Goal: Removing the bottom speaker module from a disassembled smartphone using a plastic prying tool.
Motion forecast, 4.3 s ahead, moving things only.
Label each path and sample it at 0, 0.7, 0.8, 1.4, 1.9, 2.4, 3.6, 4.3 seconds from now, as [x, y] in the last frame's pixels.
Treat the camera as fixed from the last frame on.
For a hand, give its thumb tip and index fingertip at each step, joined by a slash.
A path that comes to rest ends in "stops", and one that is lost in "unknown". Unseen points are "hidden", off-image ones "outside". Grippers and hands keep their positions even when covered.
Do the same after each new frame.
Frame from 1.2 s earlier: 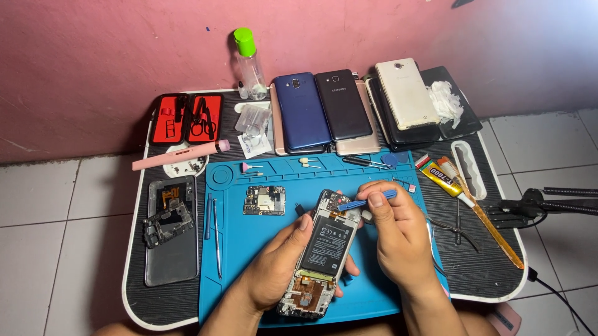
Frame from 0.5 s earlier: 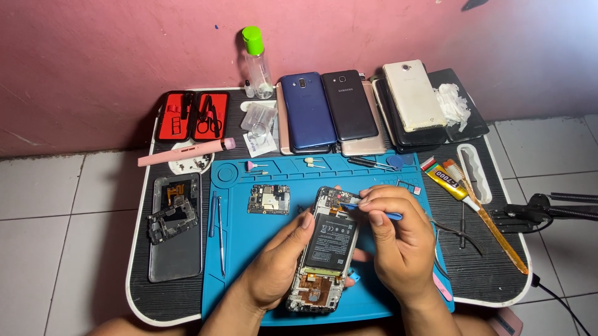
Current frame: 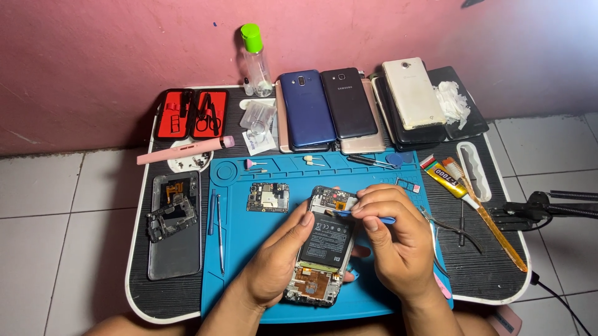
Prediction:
disassembled smartphone with exposed battery: [323, 246] [321, 256] [321, 257] [321, 260] [322, 264] [320, 263] [300, 252] [298, 252]
blue plastic prying tool: [363, 217] [361, 206] [362, 207] [365, 202] [365, 204] [366, 205] [362, 246] [362, 246]
pink tweezers: [442, 287] [442, 287] [442, 287] hidden hidden hidden hidden [387, 229]
left hand: [313, 215]/[340, 199] [318, 249]/[324, 189] [319, 247]/[327, 185] [322, 251]/[336, 189] [322, 255]/[339, 192] [321, 254]/[337, 190] [281, 214]/[299, 171] [280, 214]/[307, 181]
right hand: [370, 218]/[356, 216] [365, 207]/[353, 204] [365, 205]/[353, 203] [374, 198]/[360, 202] [373, 197]/[360, 203] [376, 199]/[363, 205] [373, 260]/[371, 248] [395, 243]/[395, 234]

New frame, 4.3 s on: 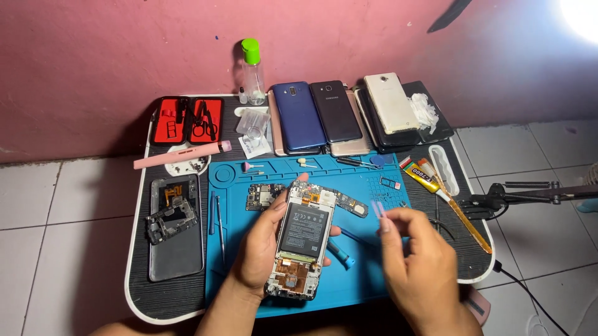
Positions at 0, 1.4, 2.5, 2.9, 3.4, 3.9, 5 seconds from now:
disassembled smartphone with exposed battery: [302, 240] [299, 176] [294, 165] [293, 165] [288, 167] [350, 178] [356, 234]
pink tweezers: [379, 213] [371, 201] [364, 211] [360, 210] [370, 200] [413, 182] [364, 199]
left hand: [285, 205]/[306, 176] [318, 186]/[322, 160] [327, 196]/[303, 154] [328, 198]/[304, 156] [318, 192]/[284, 150] [267, 230]/[325, 177] [345, 205]/[352, 173]
right hand: [385, 226]/[384, 220] [375, 206]/[364, 211] [355, 216]/[360, 212] [353, 213]/[359, 210] [377, 205]/[366, 206] [397, 185]/[384, 186] [364, 212]/[360, 210]

